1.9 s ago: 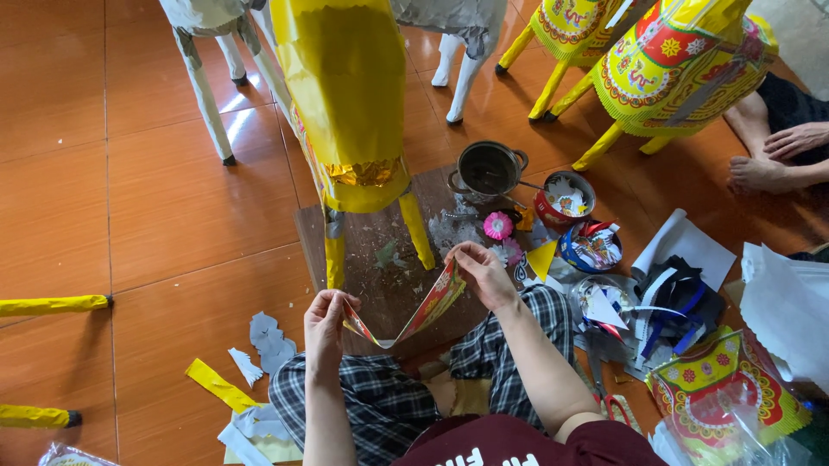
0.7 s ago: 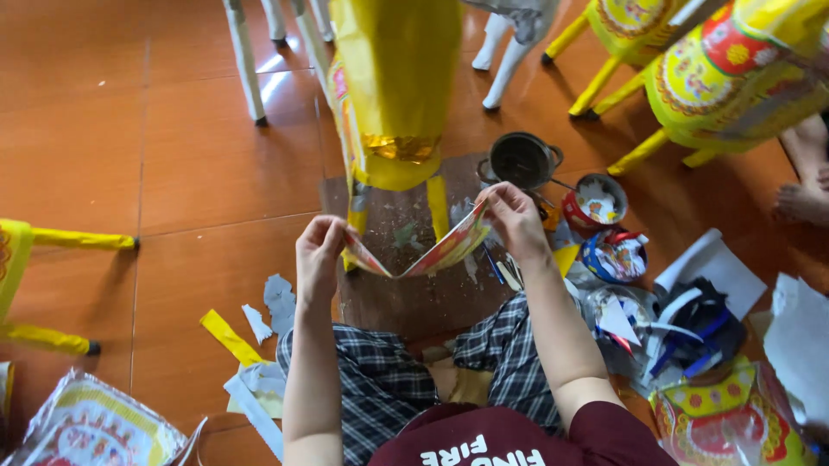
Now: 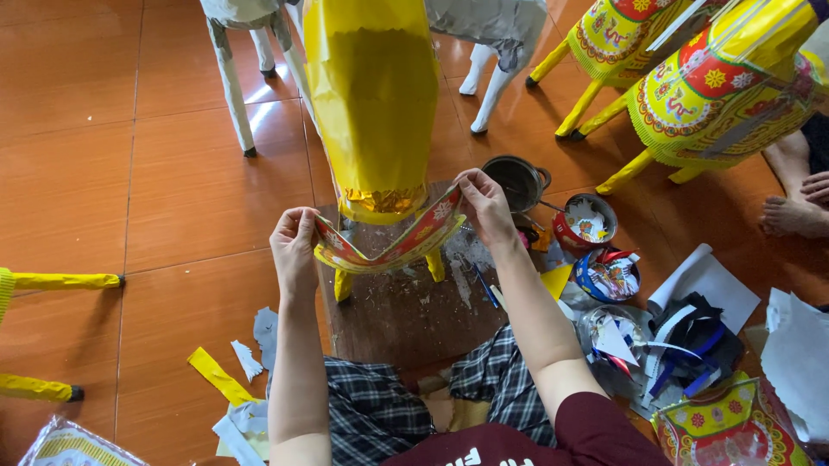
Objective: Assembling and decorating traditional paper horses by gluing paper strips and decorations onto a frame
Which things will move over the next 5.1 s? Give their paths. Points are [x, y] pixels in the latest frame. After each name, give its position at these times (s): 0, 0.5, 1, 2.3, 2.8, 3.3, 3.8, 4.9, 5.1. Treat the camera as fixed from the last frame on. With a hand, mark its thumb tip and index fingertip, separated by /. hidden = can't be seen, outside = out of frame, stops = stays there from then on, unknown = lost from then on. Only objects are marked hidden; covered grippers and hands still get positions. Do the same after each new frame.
red and yellow printed paper chest panel: [386, 258] [383, 250] [377, 247] [377, 255] [392, 260] [413, 242] [387, 240] stops
left hand: [307, 209]/[315, 213] [297, 198]/[302, 202] [289, 188]/[295, 193] [320, 162]/[320, 164] [317, 155]/[319, 150] [307, 148]/[309, 137] [294, 162]/[301, 146] [337, 178]/[329, 166] [324, 196]/[314, 164]
right hand: [462, 177]/[456, 180] [459, 170]/[456, 173] [455, 162]/[452, 163] [416, 156]/[411, 154] [413, 157]/[406, 152] [413, 151]/[404, 135] [439, 136]/[434, 138] [456, 162]/[475, 120] [462, 177]/[454, 141]

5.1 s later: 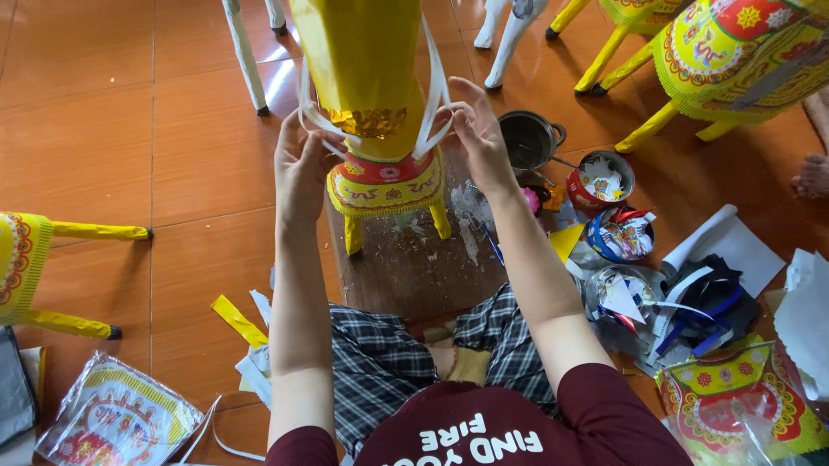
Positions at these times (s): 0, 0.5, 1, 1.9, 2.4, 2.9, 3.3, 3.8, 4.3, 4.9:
red and yellow printed paper chest panel: [389, 185] [389, 185] [389, 185] [366, 205] [365, 212] [381, 212] [413, 207] [396, 186] [396, 186] [407, 191]
yellow paper horse with gold muzzle: [373, 97] [373, 97] [373, 97] [347, 113] [338, 126] [346, 120] [336, 103] [313, 127] [388, 95] [388, 95]
left hand: [318, 136]/[310, 107] [296, 179]/[303, 160] [294, 217]/[290, 206] [417, 192]/[420, 165] [394, 182]/[408, 158] [390, 223]/[397, 220] [399, 163]/[422, 190] [367, 245]/[370, 246] [332, 216]/[332, 210] [364, 198]/[361, 183]
right hand: [453, 116]/[448, 81] [471, 141]/[457, 134] [428, 174]/[429, 173] [434, 198]/[433, 179] [430, 202]/[431, 184] [444, 190]/[441, 183] [428, 190]/[429, 184] [445, 148]/[437, 137] [455, 239]/[468, 227] [415, 272]/[411, 258]

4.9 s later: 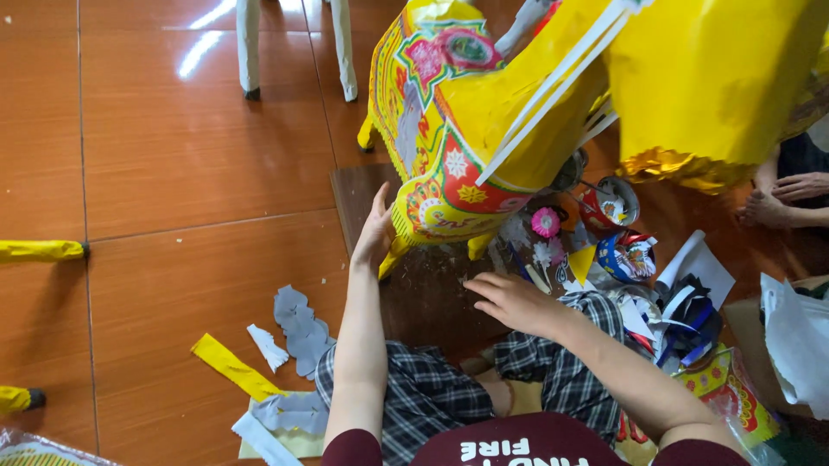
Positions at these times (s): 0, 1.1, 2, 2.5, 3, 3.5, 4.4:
red and yellow printed paper chest panel: [464, 210] [483, 180] [468, 192] [471, 195] [471, 204] stops
yellow paper horse with gold muzzle: [499, 116] [511, 97] [516, 103] [517, 117] [517, 117] [517, 117] [486, 126]
left hand: [397, 205]/[384, 183] [402, 217]/[380, 186] [403, 219]/[387, 190] [406, 226]/[407, 211] [398, 249]/[403, 242] [392, 247]/[389, 247] [412, 236]/[395, 215]
right hand: [480, 305]/[468, 286] [428, 225]/[423, 185] [398, 290]/[399, 256] [448, 312]/[443, 295] [405, 240]/[403, 192] [492, 336]/[486, 325] [474, 231]/[484, 207]

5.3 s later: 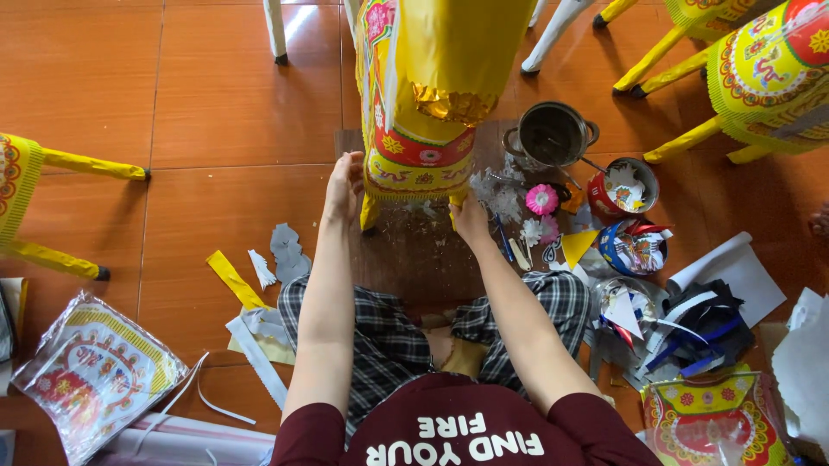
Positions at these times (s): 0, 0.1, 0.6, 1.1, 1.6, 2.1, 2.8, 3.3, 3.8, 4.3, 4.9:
red and yellow printed paper chest panel: [422, 168] [422, 168] [426, 167] [424, 172] [424, 172] [425, 178] [421, 186] stops
yellow paper horse with gold muzzle: [427, 84] [429, 85] [435, 70] [436, 75] stops
left hand: [346, 151]/[363, 150] [356, 153]/[366, 152] [368, 176]/[363, 173] [368, 199]/[367, 182] [351, 166]/[350, 153] [368, 120]/[374, 107] [375, 130]/[375, 110] [380, 114]/[378, 115] [380, 113]/[375, 113] [380, 114]/[374, 113] [395, 111]/[389, 92]
right hand: [452, 202]/[464, 187] [452, 202]/[464, 188] [455, 199]/[472, 183] [454, 203]/[473, 183] [492, 150]/[488, 140] [484, 107]/[480, 84] [477, 99]/[476, 81] [477, 102]/[478, 92] [488, 103]/[485, 95] [490, 102]/[487, 98] [483, 102]/[482, 98]

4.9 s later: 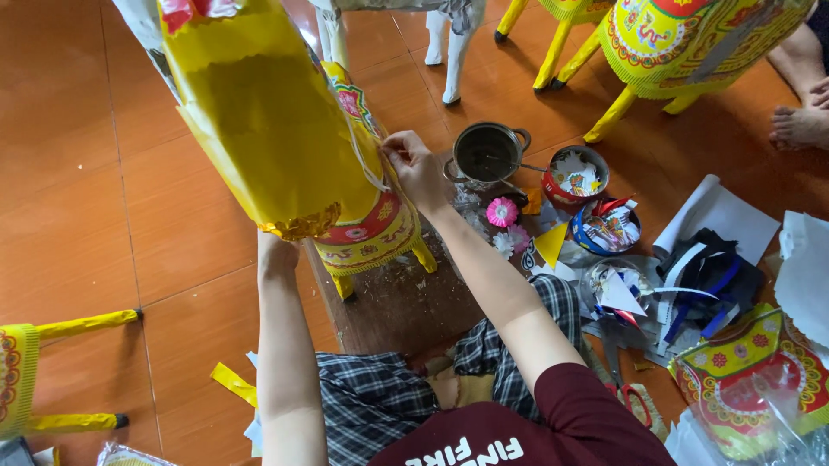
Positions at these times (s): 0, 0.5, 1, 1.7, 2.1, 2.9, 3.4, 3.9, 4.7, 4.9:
red and yellow printed paper chest panel: [367, 241] [366, 239] [370, 231] [376, 228] [376, 228] [382, 223] [387, 223] [395, 222] [400, 223] [383, 238]
left hand: [316, 185]/[305, 172] [301, 186]/[291, 175] [284, 199]/[289, 197] [273, 219]/[282, 219] [268, 211]/[280, 214] [281, 187]/[298, 192] [312, 180]/[302, 172] [309, 177]/[295, 168] [314, 162]/[292, 149] [307, 185]/[288, 172]
right hand: [384, 149]/[381, 146] [381, 165]/[382, 139] [411, 174]/[417, 168] [430, 170]/[431, 150] [429, 160]/[424, 161] [430, 141]/[427, 152] [406, 130]/[403, 138] [392, 122]/[390, 121] [390, 114]/[386, 97] [384, 149]/[396, 108]

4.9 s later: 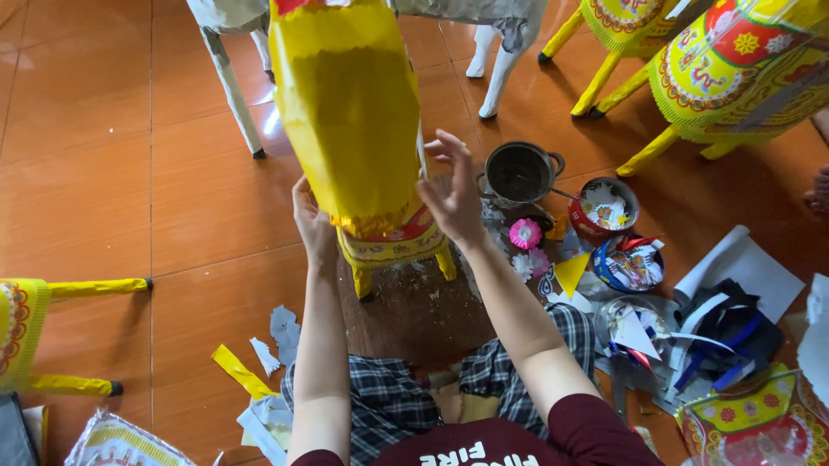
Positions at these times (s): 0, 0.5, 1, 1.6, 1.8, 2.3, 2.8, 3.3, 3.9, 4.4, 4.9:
red and yellow printed paper chest panel: [395, 242] [395, 242] [395, 242] [410, 264] [387, 282] [377, 250] [377, 250] [384, 264] [376, 251] [387, 268] [396, 246]
yellow paper horse with gold muzzle: [363, 142] [363, 142] [363, 142] [359, 172] [373, 179] [411, 166] [403, 150] [418, 177] [384, 168] [372, 178] [374, 168]
left hand: [333, 187]/[315, 171] [314, 293]/[317, 281] [319, 319]/[325, 306] [331, 267]/[341, 247] [327, 267]/[344, 249] [359, 292]/[346, 261] [341, 264]/[335, 246] [343, 256]/[338, 240] [340, 251]/[332, 238] [340, 262]/[331, 249] [334, 314]/[329, 304]
right hand: [417, 166]/[434, 128] [440, 193]/[461, 153] [479, 187]/[460, 173] [434, 231]/[422, 202] [438, 252]/[428, 227] [429, 267]/[445, 237] [395, 290]/[395, 280] [399, 287]/[402, 275] [375, 285]/[379, 276] [367, 296]/[372, 289] [474, 291]/[476, 299]

